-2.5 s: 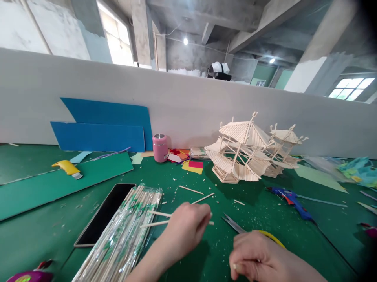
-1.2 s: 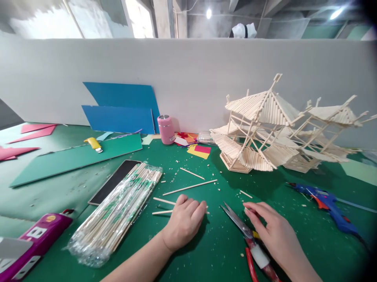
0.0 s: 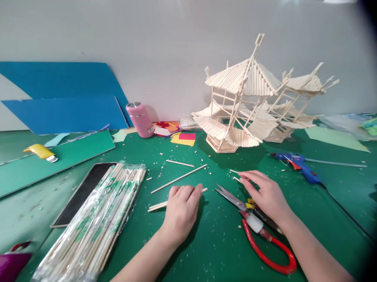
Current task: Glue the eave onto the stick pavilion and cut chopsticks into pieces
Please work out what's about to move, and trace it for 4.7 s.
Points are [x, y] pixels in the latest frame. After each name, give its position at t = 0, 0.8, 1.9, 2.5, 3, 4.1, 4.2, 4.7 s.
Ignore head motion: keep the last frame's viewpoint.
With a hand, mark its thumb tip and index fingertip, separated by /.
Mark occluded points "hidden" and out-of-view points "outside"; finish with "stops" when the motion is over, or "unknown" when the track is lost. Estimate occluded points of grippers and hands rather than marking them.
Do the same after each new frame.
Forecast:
pair of wooden chopsticks: [176, 200] [174, 201] [187, 193] [163, 192] [170, 196] [188, 201] [191, 202] [188, 204]
single wooden chopstick: [179, 179] [179, 179] [175, 183] [188, 188] [191, 212] [217, 202] [215, 202] [197, 203]
short chopstick piece: [237, 179] [223, 183] stops
left hand: [197, 195]/[203, 187] [177, 173]/[181, 173] [192, 198]/[199, 206] [166, 173]/[174, 173] [170, 174]/[180, 174] [198, 198]/[206, 192] [201, 202]/[209, 194] [199, 207]/[208, 191]
right hand: [243, 180]/[237, 176] [264, 227]/[250, 206] [188, 180]/[188, 179] [194, 196]/[199, 205] [194, 221]/[189, 188] [207, 208]/[201, 214] [204, 209]/[201, 218] [196, 208]/[189, 205]

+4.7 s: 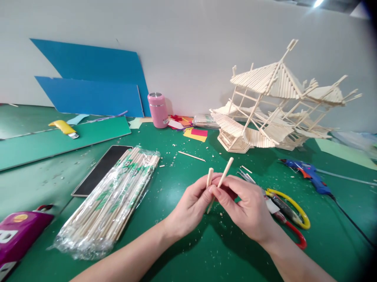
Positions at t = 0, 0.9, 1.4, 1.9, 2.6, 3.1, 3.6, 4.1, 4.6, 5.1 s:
pair of wooden chopsticks: [209, 186] [209, 183] [212, 185] [214, 186] [214, 188] [214, 212] [210, 221] [205, 215] [202, 187] [202, 187]
single wooden chopstick: [220, 185] [215, 175] [218, 178] [221, 179] [223, 180] [221, 203] [217, 211] [209, 210] [207, 179] [208, 181]
left hand: [219, 189]/[228, 178] [219, 192]/[221, 203] [221, 193]/[221, 208] [222, 195]/[223, 211] [224, 197]/[229, 214] [227, 197]/[230, 203] [222, 187]/[227, 197] [215, 180]/[218, 186] [212, 180]/[216, 179] [212, 183]/[216, 183]
right hand: [216, 191]/[209, 187] [209, 179]/[206, 176] [211, 187]/[210, 190] [212, 188]/[212, 192] [217, 187]/[216, 187] [214, 180]/[221, 189] [214, 176]/[216, 186] [254, 178]/[247, 173] [299, 222]/[297, 212] [286, 221]/[282, 203]

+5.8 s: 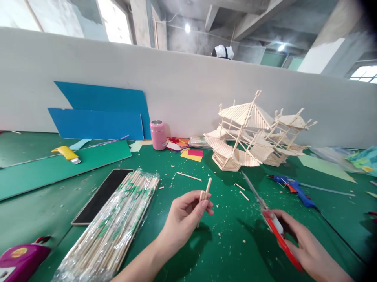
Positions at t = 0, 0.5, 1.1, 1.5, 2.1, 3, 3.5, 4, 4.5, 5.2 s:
pair of wooden chopsticks: [201, 205] [197, 209] [196, 241] [196, 251] [196, 258] [194, 255] [193, 253] [193, 252] [193, 250] [194, 243]
single wooden chopstick: [204, 201] [202, 203] [203, 235] [204, 247] [203, 253] [201, 253] [199, 251] [199, 251] [199, 250] [204, 238]
red and yellow handled scissors: [270, 218] [248, 210] [263, 234] [244, 244] [228, 240] [210, 237] [221, 238] [227, 238] [226, 237] [236, 241]
left hand: [209, 202]/[211, 198] [207, 200]/[211, 198] [212, 204]/[217, 213] [222, 219]/[225, 228] [223, 223]/[225, 234] [221, 222]/[224, 232] [222, 218]/[226, 227] [221, 218]/[225, 227] [221, 219]/[225, 227] [225, 223]/[222, 241]
right hand: [276, 235]/[266, 214] [247, 218]/[243, 198] [259, 247]/[253, 216] [268, 271]/[250, 231] [267, 261]/[245, 232] [263, 261]/[243, 237] [263, 253]/[243, 232] [267, 259]/[246, 231] [266, 257]/[245, 232] [257, 265]/[244, 245]

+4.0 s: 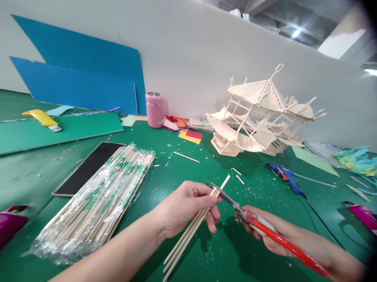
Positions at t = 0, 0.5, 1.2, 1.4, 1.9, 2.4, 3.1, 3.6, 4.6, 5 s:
pair of wooden chopsticks: [190, 230] [190, 228] [192, 221] [212, 202] [214, 200] [212, 198] [182, 200] [169, 192] [164, 191] [175, 194]
single wooden chopstick: [197, 228] [197, 228] [203, 216] [215, 205] [213, 201] [210, 202] [200, 193] [175, 200] [168, 202] [177, 199]
red and yellow handled scissors: [252, 219] [252, 219] [254, 227] [251, 227] [248, 224] [251, 228] [238, 220] [228, 224] [221, 232] [228, 227]
left hand: [223, 198]/[226, 206] [223, 198]/[225, 207] [228, 203]/[223, 220] [226, 202]/[223, 224] [225, 204]/[231, 224] [223, 206]/[228, 224] [216, 192]/[216, 204] [202, 195]/[210, 183] [204, 196]/[209, 189] [203, 195]/[212, 204]
right hand: [263, 237]/[240, 211] [263, 235]/[239, 212] [251, 242]/[239, 224] [249, 246]/[236, 212] [243, 251]/[234, 201] [242, 233]/[249, 227] [228, 234]/[223, 214] [220, 246]/[214, 225] [199, 247]/[203, 230] [211, 242]/[212, 216]

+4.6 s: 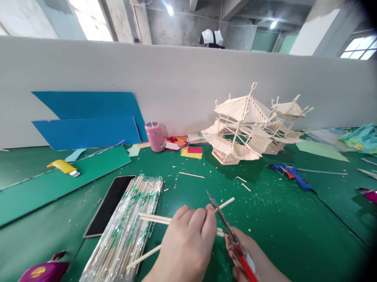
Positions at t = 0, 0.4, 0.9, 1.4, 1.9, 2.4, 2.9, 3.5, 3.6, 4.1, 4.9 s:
pair of wooden chopsticks: [177, 223] [185, 225] [186, 224] [200, 217] [198, 215] [185, 220] [200, 216] [192, 230] [188, 224] [192, 227] [203, 241]
single wooden chopstick: [181, 233] [188, 230] [187, 232] [202, 217] [202, 217] [185, 229] [202, 218] [179, 246] [179, 237] [202, 214] [199, 250]
red and yellow handled scissors: [237, 246] [238, 243] [237, 243] [235, 239] [235, 236] [233, 238] [235, 237] [231, 236] [233, 229] [238, 211] [234, 194]
left hand: [210, 222]/[215, 212] [209, 223]/[217, 228] [209, 217]/[214, 229] [212, 212]/[214, 228] [211, 211]/[214, 225] [207, 214]/[211, 225] [210, 209]/[209, 226] [215, 222]/[216, 237] [212, 218]/[213, 231] [214, 201]/[213, 211] [225, 212]/[222, 219]
right hand: [218, 264]/[220, 246] [225, 261]/[224, 234] [226, 267]/[227, 247] [222, 258]/[222, 237] [226, 255]/[223, 224] [220, 264]/[225, 242] [227, 253]/[220, 225] [220, 252]/[228, 246] [221, 246]/[228, 240] [225, 218]/[229, 216] [217, 202]/[221, 195]

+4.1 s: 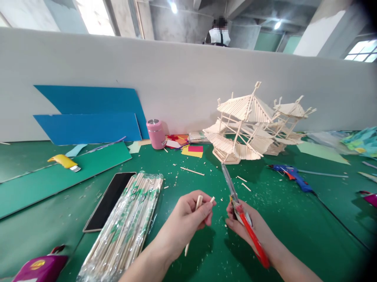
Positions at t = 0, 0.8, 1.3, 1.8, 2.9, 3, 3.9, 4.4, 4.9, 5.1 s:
pair of wooden chopsticks: [193, 223] [203, 238] [204, 235] [189, 221] [204, 204] [204, 204] [186, 213] [205, 203] [193, 221] [202, 199]
single wooden chopstick: [203, 211] [200, 246] [202, 236] [211, 241] stops
red and yellow handled scissors: [239, 209] [236, 192] [239, 193] [231, 202] [245, 219] [244, 219] [242, 223] [248, 210] [258, 213] [265, 211]
left hand: [215, 199]/[214, 209] [226, 210]/[222, 216] [217, 200]/[220, 209] [198, 184]/[207, 186] [211, 206]/[212, 222] [213, 206]/[213, 222] [213, 208]/[218, 219] [215, 203]/[220, 211] [211, 197]/[217, 206] [208, 199]/[210, 208]
right hand: [226, 216]/[229, 214] [217, 200]/[222, 194] [223, 198]/[225, 193] [221, 207]/[223, 205] [235, 235]/[239, 211] [235, 235]/[239, 211] [236, 228]/[240, 225] [239, 211]/[242, 215] [255, 215]/[255, 207] [269, 220]/[269, 205]

